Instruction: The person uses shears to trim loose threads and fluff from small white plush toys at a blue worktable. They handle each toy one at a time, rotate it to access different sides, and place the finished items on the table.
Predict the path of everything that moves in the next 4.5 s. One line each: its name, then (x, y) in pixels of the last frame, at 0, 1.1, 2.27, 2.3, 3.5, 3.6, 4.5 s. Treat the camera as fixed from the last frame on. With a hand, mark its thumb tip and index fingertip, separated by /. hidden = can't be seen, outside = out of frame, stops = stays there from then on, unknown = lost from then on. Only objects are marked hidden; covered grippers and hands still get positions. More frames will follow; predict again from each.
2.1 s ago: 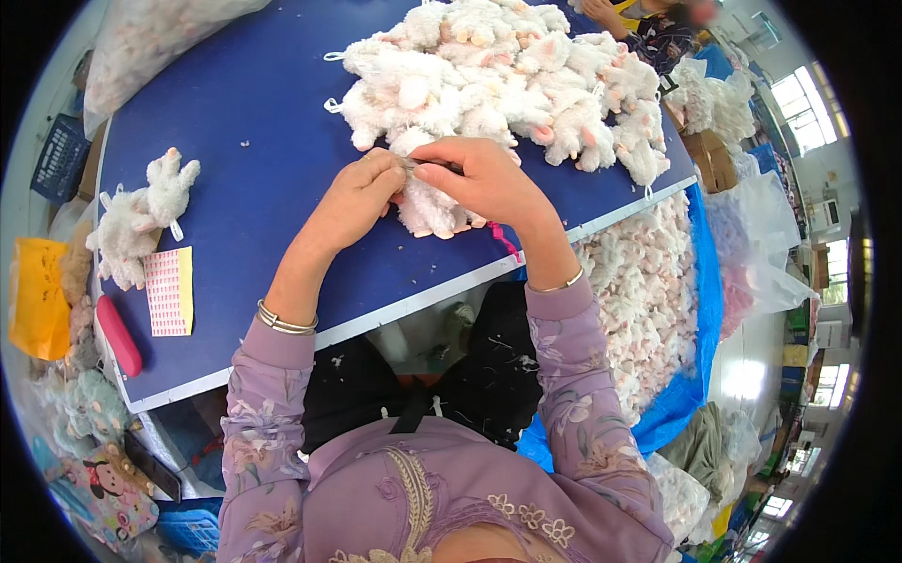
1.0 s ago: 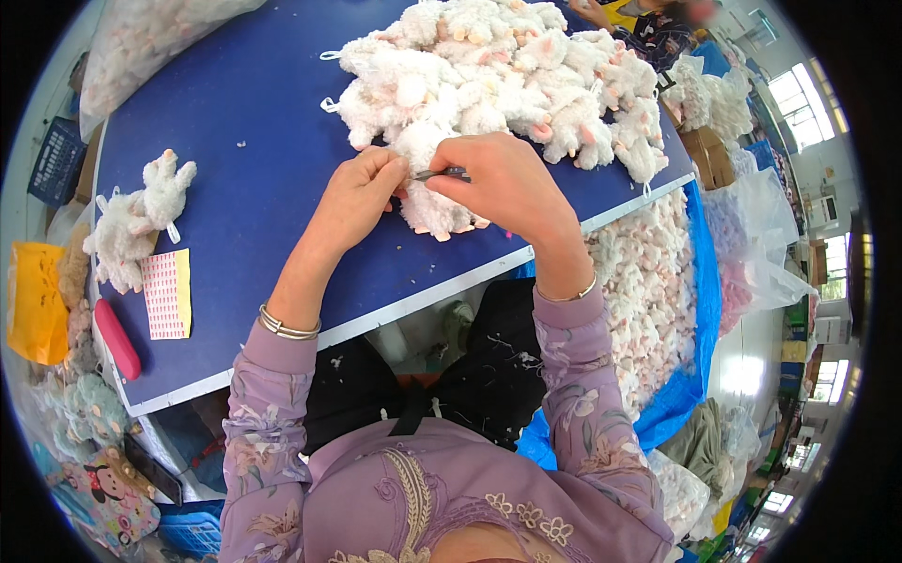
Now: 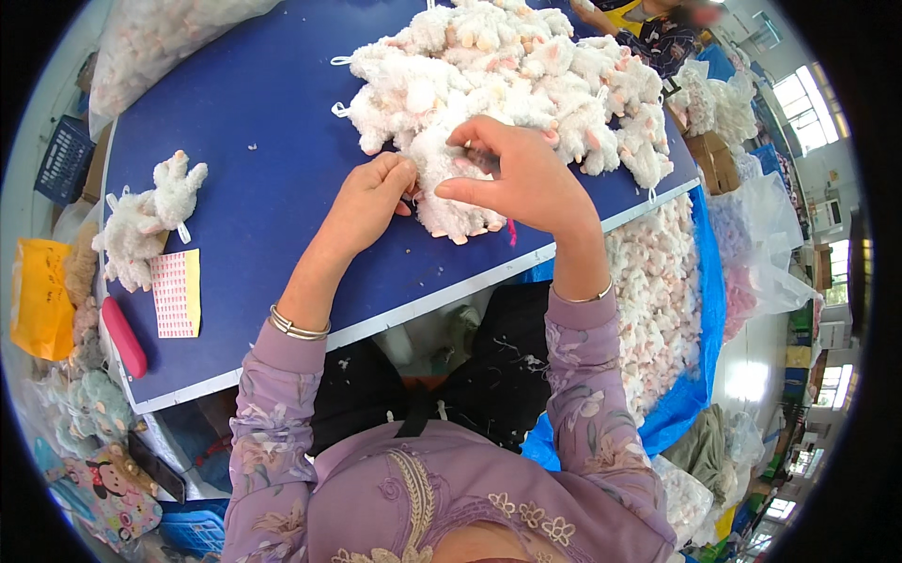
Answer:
small shears with pink cord: (476, 156) (472, 160) (383, 225) (376, 229) (402, 173) (408, 165) (471, 173)
white plush toy: (451, 194) (450, 191) (355, 245) (356, 245) (356, 209) (352, 182) (400, 212)
left hand: (411, 162)/(418, 184) (421, 191)/(413, 191) (337, 212)/(334, 223) (338, 212)/(334, 223) (329, 187)/(331, 176) (340, 200)/(344, 179) (366, 256)/(377, 249)
right hand: (452, 181)/(456, 156) (453, 185)/(447, 152) (370, 236)/(389, 229) (368, 238)/(390, 232) (358, 189)/(374, 179) (367, 180)/(373, 174) (457, 171)/(425, 177)

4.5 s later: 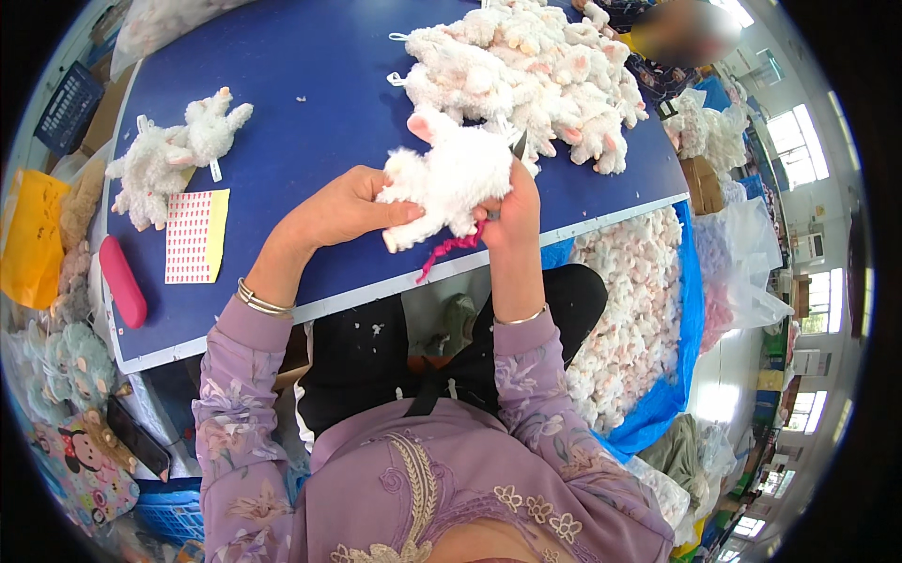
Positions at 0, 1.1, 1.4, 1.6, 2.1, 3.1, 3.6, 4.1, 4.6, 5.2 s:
small shears with pink cord: (516, 152) (654, 227) (566, 197) (528, 186) (511, 205) (471, 189) (569, 175) (494, 199) (540, 159) (449, 194)
white plush toy: (451, 176) (714, 161) (716, 298) hidden hidden hidden hidden hidden hidden hidden
white plush toy: (504, 156) (504, 156) (504, 156) (499, 166) (442, 185) (420, 173) (425, 184) (422, 183) (421, 184) (414, 179)
left hand: (419, 211)/(424, 208) (417, 195)/(436, 171) (427, 196)/(445, 187) (434, 188)/(443, 173) (422, 165)/(428, 157) (400, 152)/(414, 153) (402, 155)/(415, 152) (401, 154)/(417, 153) (401, 152)/(416, 153) (395, 150)/(411, 155)
right hand: (503, 149)/(474, 150) (679, 192)/(668, 163) (548, 181)/(554, 173) (509, 192)/(520, 183) (473, 209)/(491, 204) (435, 194)/(447, 187) (572, 150)/(548, 133) (459, 199)/(467, 179) (503, 159)/(493, 172) (448, 203)/(461, 209)

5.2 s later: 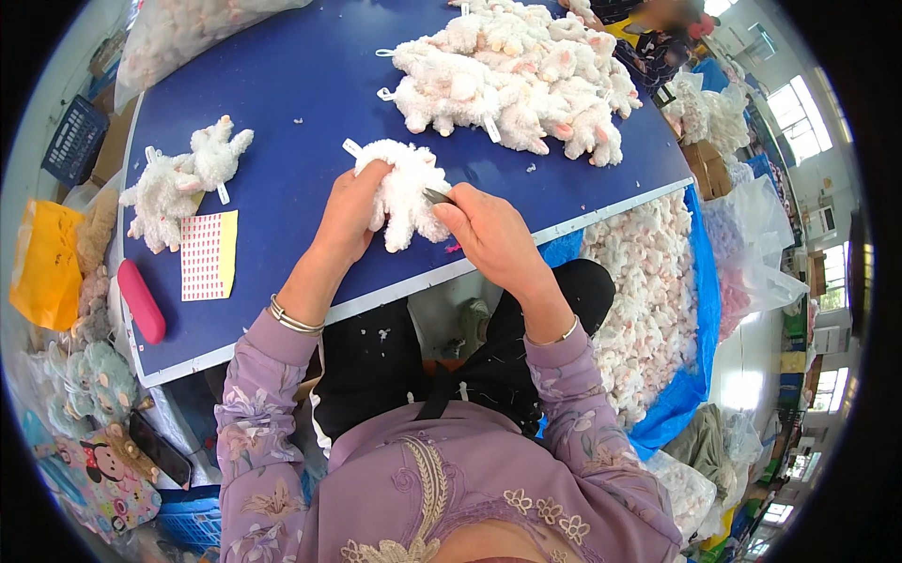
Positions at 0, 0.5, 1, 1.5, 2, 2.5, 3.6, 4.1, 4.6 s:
small shears with pink cord: (443, 200) (437, 196) (477, 187) (551, 193) (536, 189) (524, 186) (475, 138) (466, 134) (449, 181)
white plush toy: (404, 189) (404, 192) (414, 197) (407, 188) (449, 178) (418, 179) (432, 190) (419, 191) (395, 176)
left hand: (388, 162)/(405, 166) (389, 164)/(405, 169) (394, 167)/(410, 168) (383, 161)/(405, 157) (377, 154)/(409, 165) (392, 168)/(409, 160) (424, 209)/(431, 173) (416, 196)/(432, 170) (380, 162)/(394, 149)
right hand: (441, 208)/(456, 214) (435, 204)/(452, 210) (467, 184)/(463, 192) (494, 225)/(515, 224) (443, 208)/(439, 179) (531, 165)/(499, 153) (446, 144)/(432, 144) (440, 137)/(439, 138) (422, 197)/(423, 178)

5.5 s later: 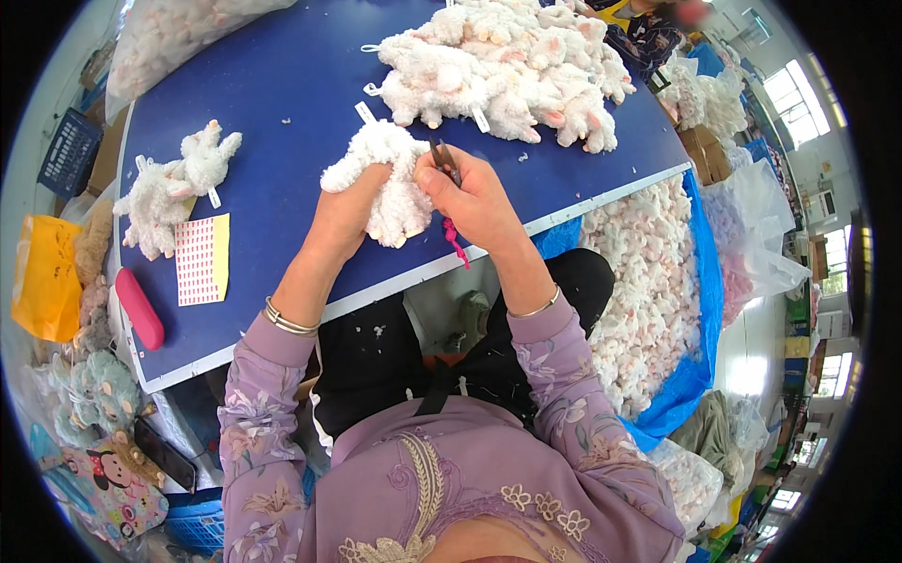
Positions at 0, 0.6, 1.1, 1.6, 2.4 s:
small shears with pink cord: (447, 166) (433, 199) (424, 185) (426, 181) (432, 181)
right hand: (421, 175)/(421, 181) (432, 199)/(439, 209) (423, 194)/(441, 207) (421, 189)/(440, 202) (429, 189)/(435, 187)

